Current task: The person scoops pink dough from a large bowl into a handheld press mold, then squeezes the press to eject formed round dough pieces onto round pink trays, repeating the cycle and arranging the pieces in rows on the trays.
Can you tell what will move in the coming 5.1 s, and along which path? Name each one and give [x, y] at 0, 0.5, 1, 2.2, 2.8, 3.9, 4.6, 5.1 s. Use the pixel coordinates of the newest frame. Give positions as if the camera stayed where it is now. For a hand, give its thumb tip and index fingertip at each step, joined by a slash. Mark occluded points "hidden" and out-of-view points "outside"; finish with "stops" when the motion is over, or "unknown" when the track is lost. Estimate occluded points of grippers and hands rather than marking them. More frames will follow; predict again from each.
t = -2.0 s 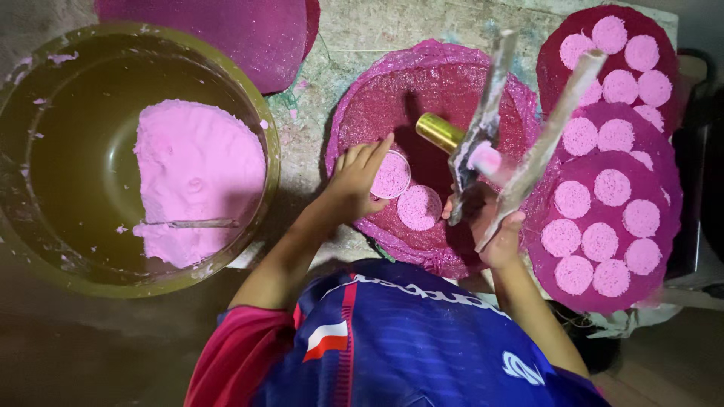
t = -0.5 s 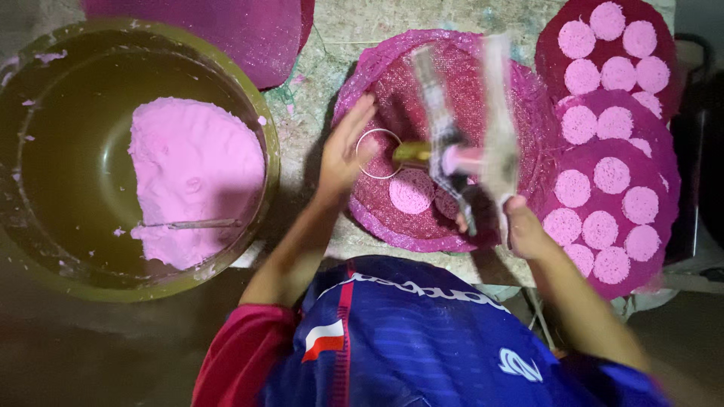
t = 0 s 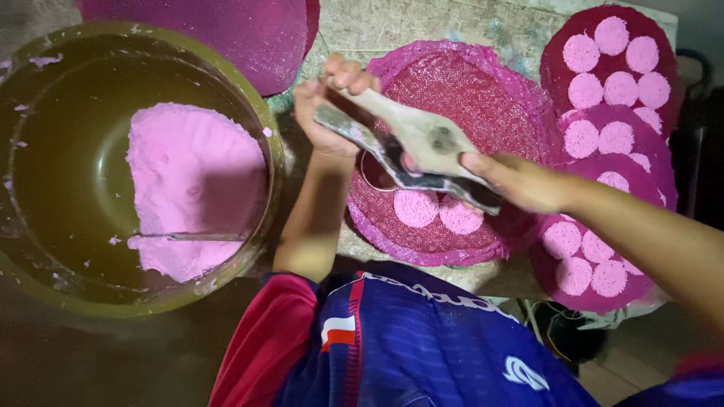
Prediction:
wooden press mold with brass barrel: [405, 170] [404, 168] [383, 174] [481, 134] [511, 145] [405, 99] [399, 93] [413, 79]
wooden press handle with white plunger: [432, 141] [428, 144] [404, 154] [528, 134] [552, 147] [424, 81] [418, 76] [438, 65]
thin white ring mold: [385, 167] [385, 167] [385, 167] [380, 167] [394, 123] [400, 116] stops
left hand: [313, 80]/[330, 75] [321, 80]/[336, 81] [305, 80]/[320, 87] [378, 197]/[381, 128] [407, 146]/[398, 69] outside/[338, 19] outside/[338, 9] [359, 15]/[400, 44]
right hand: [473, 157]/[464, 199] [452, 161]/[468, 196] [429, 171]/[435, 197] [551, 181]/[485, 168] [567, 195]/[504, 184] [447, 99]/[463, 113] [444, 88]/[452, 107] [456, 72]/[462, 107]

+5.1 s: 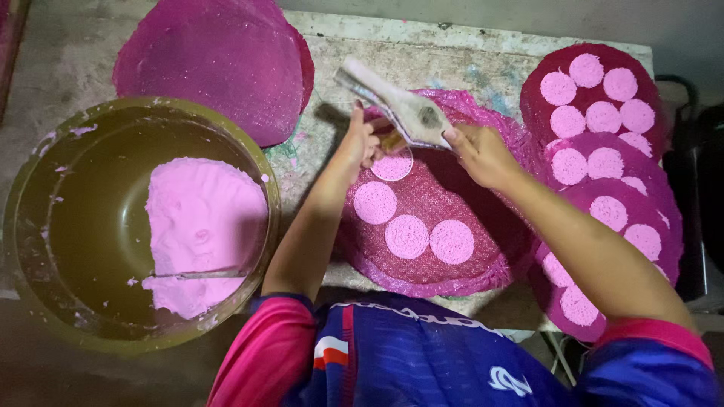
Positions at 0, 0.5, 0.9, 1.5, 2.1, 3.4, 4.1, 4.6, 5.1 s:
wooden press mold with brass barrel: [402, 130] [450, 118] [510, 154] [347, 330] [151, 307] [92, 272] [167, 228] [185, 228] [165, 233]
wooden press handle with white plunger: [422, 118] [473, 114] [535, 147] [398, 362] [335, 367] [60, 210] [170, 168] [195, 162] [163, 166]
thin white ring mold: [391, 159] [385, 156] [399, 159] [424, 169] stops
metal knife: [198, 275] [198, 275] [198, 275] [198, 275] [198, 275] [202, 232] hidden hidden [146, 239]
left hand: [353, 83]/[391, 101] [392, 173]/[364, 101] [402, 188]/[375, 113] [389, 321]/[398, 303] [189, 327]/[208, 304] [112, 245]/[87, 234] [188, 235]/[161, 200] [194, 226]/[167, 193] [172, 227]/[138, 193]
right hand: [437, 124]/[448, 150] [492, 130]/[473, 157] [547, 193]/[504, 192] [439, 352]/[434, 297] [373, 351]/[384, 300] [236, 226]/[241, 221] [205, 200]/[200, 196] [207, 234]/[198, 224] [187, 237]/[181, 226]

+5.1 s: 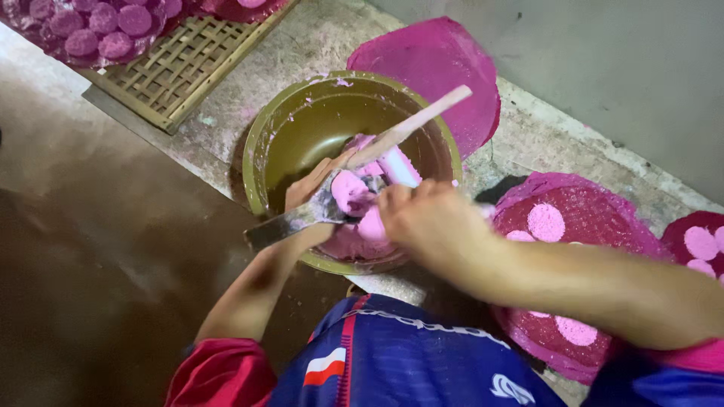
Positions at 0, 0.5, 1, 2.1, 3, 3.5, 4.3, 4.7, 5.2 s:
wooden press mold with brass barrel: [342, 199] [324, 194] [312, 197] [311, 160] [414, 260] [491, 346] [688, 376] [549, 356] [586, 324]
wooden press handle with white plunger: [379, 147] [356, 139] [341, 136] [308, 83] [557, 249] [573, 385] outside [610, 369] [638, 324]
thin white ring mold: [577, 267] [577, 267] [577, 267] [577, 267] [577, 267] [577, 267] [534, 289] [557, 301] [557, 301]
metal knife: [373, 199] [381, 186] [357, 172] [357, 149] [366, 213] [371, 247] stops
left hand: [350, 198]/[345, 157] [337, 196]/[320, 145] [323, 177]/[314, 145] [326, 154]/[297, 121] [435, 289]/[445, 263] [511, 378]/[516, 364] [494, 293]/[510, 286] [527, 256]/[581, 260] [558, 229]/[580, 224]
right hand: [404, 215]/[404, 204] [448, 199]/[436, 185] [447, 196]/[436, 180] [389, 186]/[375, 160] [574, 258]/[540, 182] [557, 400]/[593, 365] outside/[657, 406] outside [665, 370]/[612, 386]

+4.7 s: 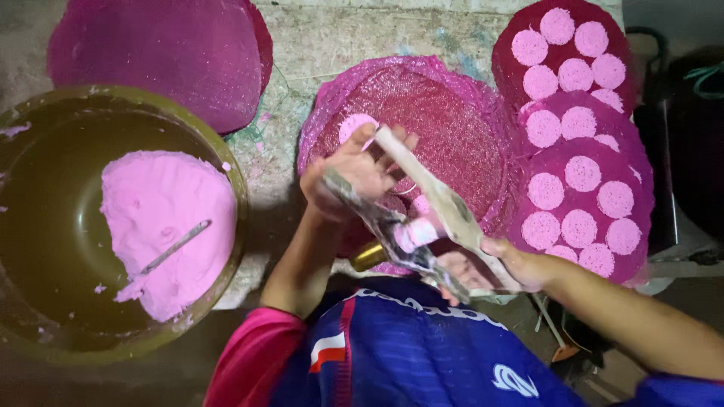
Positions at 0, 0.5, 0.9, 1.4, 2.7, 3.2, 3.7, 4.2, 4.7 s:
wooden press mold with brass barrel: [398, 237] [428, 180] [389, 172] [401, 157] [416, 150] [521, 182] [572, 205] [580, 203] [556, 202]
wooden press handle with white plunger: [450, 215] [468, 151] [417, 147] [434, 141] [462, 157] [567, 200] [616, 229] [626, 225] [603, 225]
thin white ring mold: [396, 175] [396, 175] [396, 175] [396, 175] [396, 175] [399, 178] [455, 179] [423, 248] [423, 248]
left hand: [312, 163]/[369, 130] [352, 103]/[366, 85] [322, 87]/[327, 80] [329, 60]/[352, 68] [361, 144]/[366, 130] [389, 181]/[372, 129] [435, 193]/[431, 123] [339, 226]/[303, 203] [306, 128]/[310, 106]
right hand: [488, 240]/[438, 275] [508, 177]/[486, 211] [455, 174]/[457, 218] [463, 169]/[471, 199] [488, 203]/[449, 176] [561, 251]/[517, 202] [600, 273]/[550, 231] [605, 271]/[559, 212] [587, 274]/[535, 233]

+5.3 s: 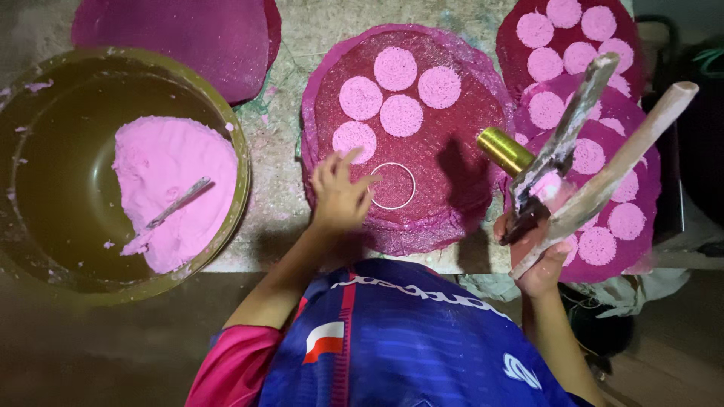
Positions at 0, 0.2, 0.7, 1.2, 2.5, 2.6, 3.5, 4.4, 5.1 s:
wooden press mold with brass barrel: [537, 183] [525, 180] [404, 197] [379, 184] [383, 155] [378, 151] [537, 188] [326, 293] [131, 279]
wooden press handle with white plunger: [586, 203] [571, 199] [436, 178] [398, 161] [401, 138] [393, 137] [567, 193] [372, 318] [193, 206]
thin white ring mold: [391, 185] [386, 181] [383, 179] [383, 179] [383, 179] [383, 179] [427, 157] [423, 138] [423, 138]
left hand: [369, 190]/[373, 175] [370, 192]/[370, 177] [308, 107]/[362, 90] [289, 110]/[310, 125] [300, 84]/[318, 98] [289, 80]/[313, 91] [417, 193]/[430, 139] [345, 297]/[352, 286] [173, 278]/[194, 263]
right hand: [573, 251]/[520, 210] [562, 243]/[510, 222] [464, 196]/[456, 232] [426, 175]/[448, 203] [425, 154]/[433, 155] [421, 154]/[429, 156] [568, 234]/[527, 216] [415, 313]/[411, 258] [221, 131]/[197, 138]

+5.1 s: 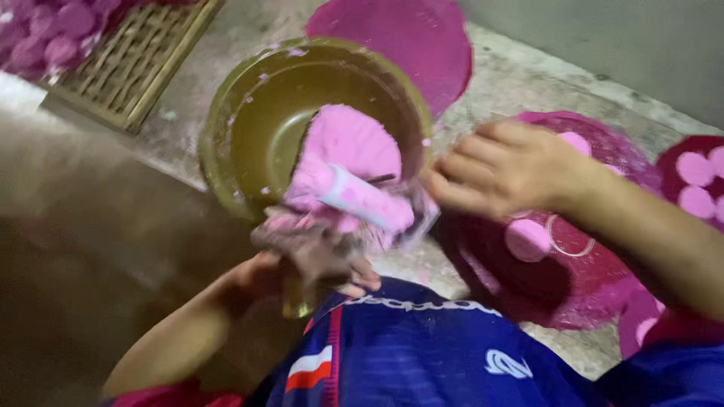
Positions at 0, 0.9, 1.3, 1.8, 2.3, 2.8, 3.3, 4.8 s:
wooden press mold with brass barrel: [303, 251] [255, 192] [274, 185] [339, 204] [332, 197] [316, 181] [285, 159] [427, 271]
wooden press handle with white plunger: [379, 215] [262, 130] [277, 125] [372, 164] [359, 155] [344, 128] [287, 89] [485, 329]
metal knife: [379, 180] [360, 203] [407, 213] hidden hidden hidden [294, 157] [347, 231]
left hand: [337, 267]/[353, 261] [281, 183]/[275, 170] [292, 171]/[269, 148] [352, 200]/[355, 186] [332, 186]/[338, 160] [329, 176]/[320, 135] [289, 146]/[274, 126] [435, 291]/[450, 252]
right hand: [456, 171]/[440, 170] [392, 215]/[351, 195] [452, 216]/[432, 206] [382, 212]/[374, 197] [368, 206]/[365, 192] [358, 181]/[357, 167] [346, 192]/[321, 159] [507, 337]/[505, 326]

